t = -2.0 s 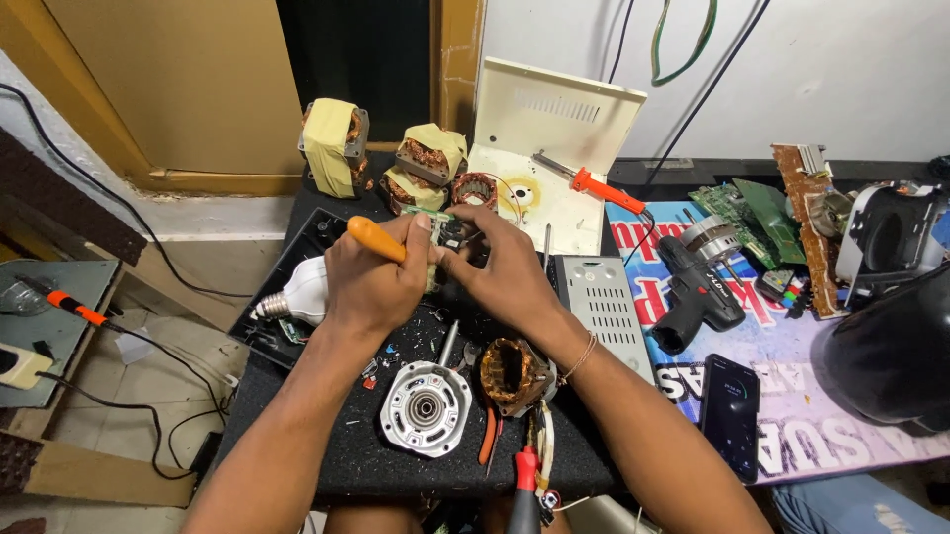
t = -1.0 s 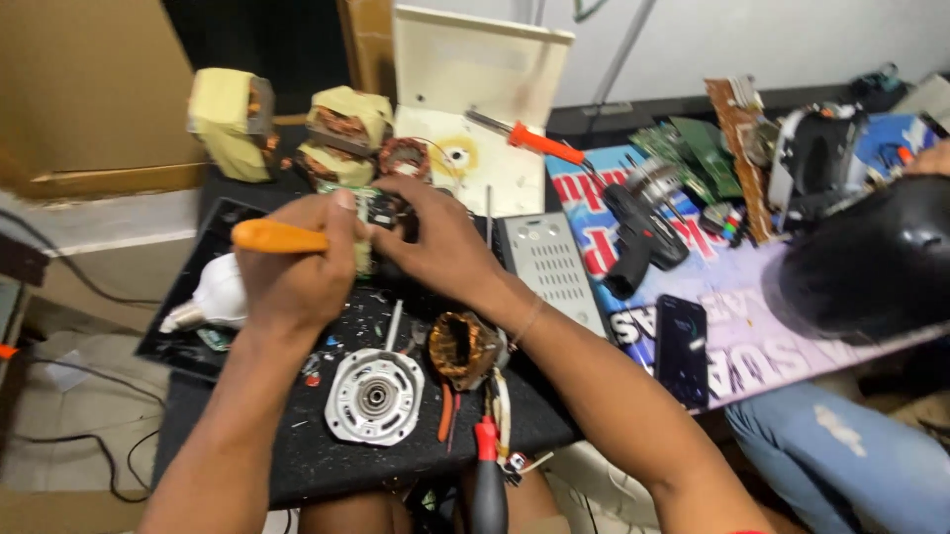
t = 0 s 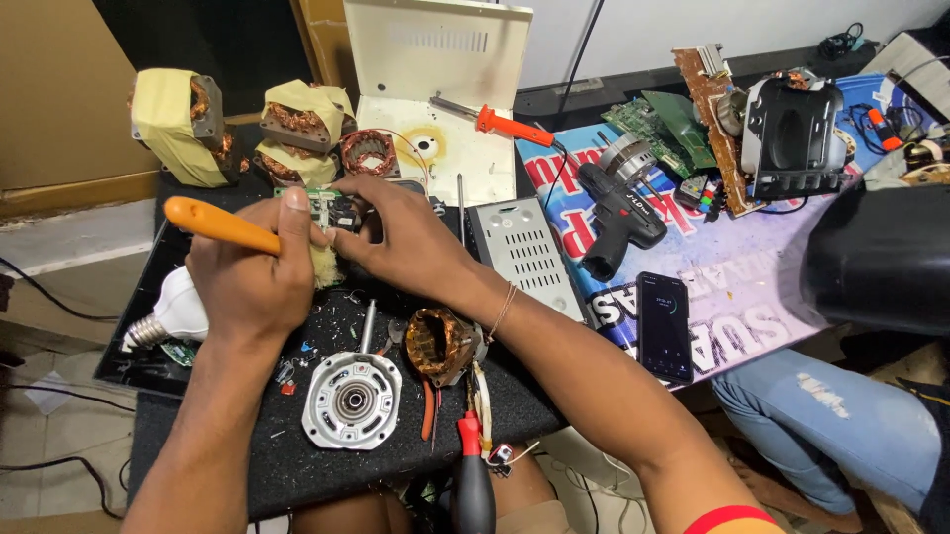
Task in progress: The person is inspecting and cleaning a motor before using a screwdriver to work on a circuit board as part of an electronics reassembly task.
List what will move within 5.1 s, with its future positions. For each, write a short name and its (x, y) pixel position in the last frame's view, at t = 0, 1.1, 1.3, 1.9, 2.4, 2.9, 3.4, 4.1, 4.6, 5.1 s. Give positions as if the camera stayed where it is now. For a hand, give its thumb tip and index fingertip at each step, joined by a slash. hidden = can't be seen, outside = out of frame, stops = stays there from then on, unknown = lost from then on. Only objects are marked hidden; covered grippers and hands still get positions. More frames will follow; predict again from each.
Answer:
left hand: (298, 191)/(318, 247) (277, 186)/(306, 234) (273, 182)/(305, 233) (274, 182)/(308, 233) (280, 180)/(297, 219) (284, 174)/(299, 212) (278, 175)/(286, 219) (287, 181)/(295, 235) (295, 181)/(292, 228) (300, 178)/(295, 228)

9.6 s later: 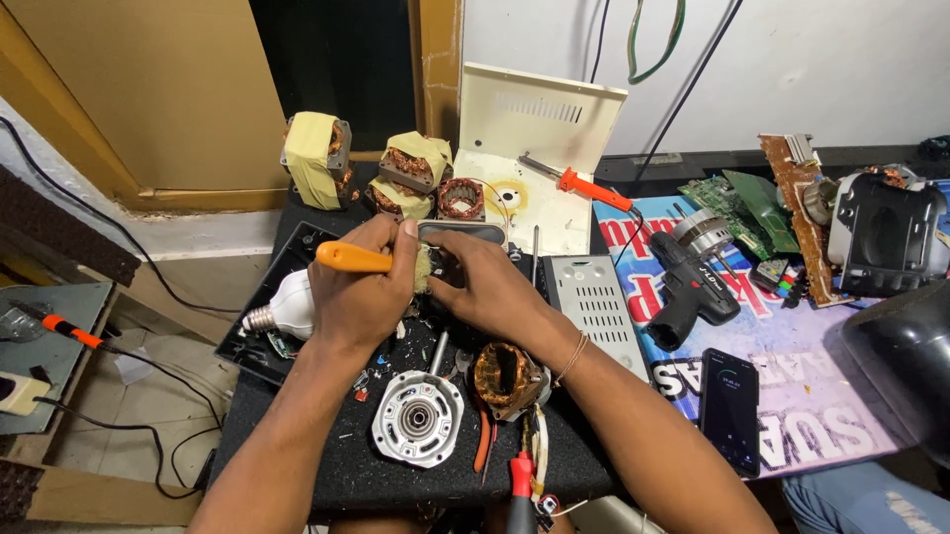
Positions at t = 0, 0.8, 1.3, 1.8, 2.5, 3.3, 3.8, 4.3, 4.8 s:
orange-handled brush: (380, 263) (374, 259) (382, 266) (380, 267) (394, 268) (407, 278) (406, 279) (398, 275) (393, 269)
small green circuit board: (435, 264) (433, 263) (433, 265) (433, 265) (439, 274) (444, 281) (444, 282) (440, 277) (438, 274)
left hand: (410, 221)/(401, 261) (403, 217)/(400, 256) (414, 224)/(397, 268) (419, 231)/(397, 274) (430, 244)/(413, 276) (439, 248)/(424, 278) (436, 249)/(422, 280) (430, 245)/(412, 280) (420, 236)/(406, 271)
right hand: (433, 281)/(426, 238) (433, 282)/(426, 238) (431, 285)/(424, 242) (431, 285)/(425, 239) (435, 286)/(433, 248) (439, 287)/(442, 253) (437, 287)/(441, 254) (435, 286)/(433, 245) (438, 286)/(431, 241)

